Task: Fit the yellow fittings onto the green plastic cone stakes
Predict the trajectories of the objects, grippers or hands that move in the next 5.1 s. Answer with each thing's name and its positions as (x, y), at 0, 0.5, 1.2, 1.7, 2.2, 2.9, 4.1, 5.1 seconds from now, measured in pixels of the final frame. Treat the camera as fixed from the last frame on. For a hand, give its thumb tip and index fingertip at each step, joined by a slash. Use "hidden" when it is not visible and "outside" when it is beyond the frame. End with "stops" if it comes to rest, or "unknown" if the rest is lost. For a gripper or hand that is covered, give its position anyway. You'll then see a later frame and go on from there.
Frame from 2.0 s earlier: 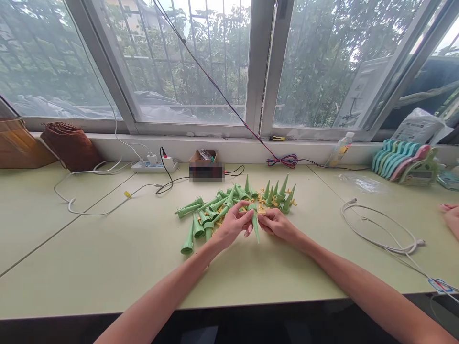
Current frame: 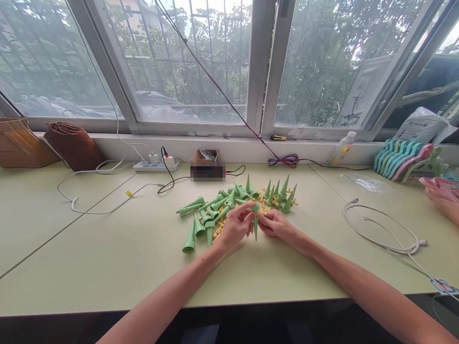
left hand: (259, 212)/(260, 208) (257, 209)/(255, 205) (258, 210)/(252, 205) (260, 215)/(254, 210) (262, 216)/(253, 217) (262, 217)/(253, 216) (262, 215)/(254, 216) (258, 211)/(256, 209)
right hand: (258, 215)/(268, 229) (256, 214)/(263, 229) (260, 208)/(260, 210) stops

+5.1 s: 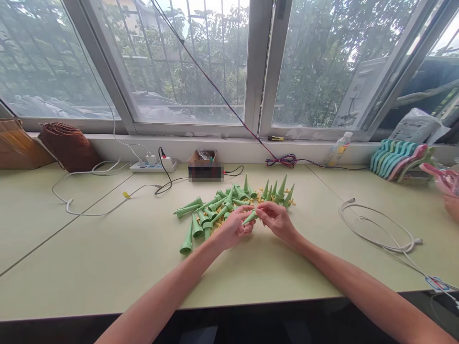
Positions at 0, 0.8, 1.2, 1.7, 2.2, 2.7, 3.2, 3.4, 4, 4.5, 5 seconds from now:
green plastic cone stake: (250, 218) (249, 213) (250, 217) (250, 218) (250, 218) (252, 224) (249, 229) stops
yellow valve fitting: (257, 209) (255, 214) (254, 216) (255, 218) (254, 220) (257, 220) (256, 227) (257, 230) hidden hidden (257, 228)
left hand: (256, 212)/(254, 209) (254, 207)/(256, 210) (253, 206)/(251, 222) (254, 207)/(253, 222) (255, 207)/(254, 221) (257, 210)/(245, 226) (253, 215)/(247, 228) (252, 217)/(248, 227) (261, 225)/(257, 227) (257, 221)/(255, 227) (257, 219)/(255, 226)
right hand: (257, 212)/(257, 213) (257, 215)/(256, 217) (254, 219)/(257, 223) (256, 221)/(260, 228) (254, 221)/(257, 227) (266, 202)/(267, 205) (263, 203)/(274, 214) (263, 204)/(273, 215) (266, 202)/(279, 214) (263, 202)/(265, 209) (264, 201)/(262, 206)

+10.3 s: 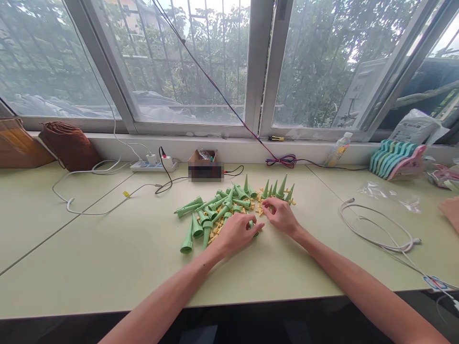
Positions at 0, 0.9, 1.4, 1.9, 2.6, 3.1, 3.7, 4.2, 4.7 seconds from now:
green plastic cone stake: (253, 227) (256, 226) (247, 209) stops
yellow valve fitting: hidden (262, 227) (254, 208) stops
left hand: (263, 224)/(255, 232) (265, 233)/(261, 226) (252, 214)/(253, 203) (250, 213)/(251, 202) (251, 214)/(253, 203) stops

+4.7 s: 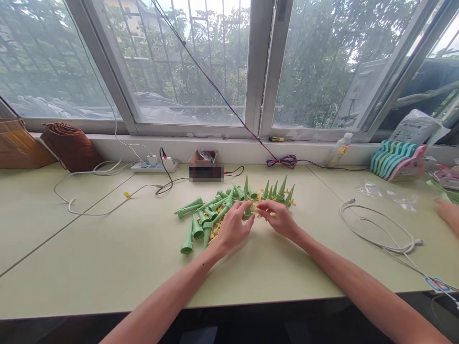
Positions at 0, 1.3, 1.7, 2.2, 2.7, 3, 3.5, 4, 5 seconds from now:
right hand: (259, 210)/(256, 209) (257, 211)/(259, 217) (257, 212)/(257, 213) (257, 211)/(260, 219) (257, 212)/(259, 218) (256, 214)/(257, 215) (257, 213)/(259, 220) (256, 215)/(257, 216) (257, 214)/(260, 220)

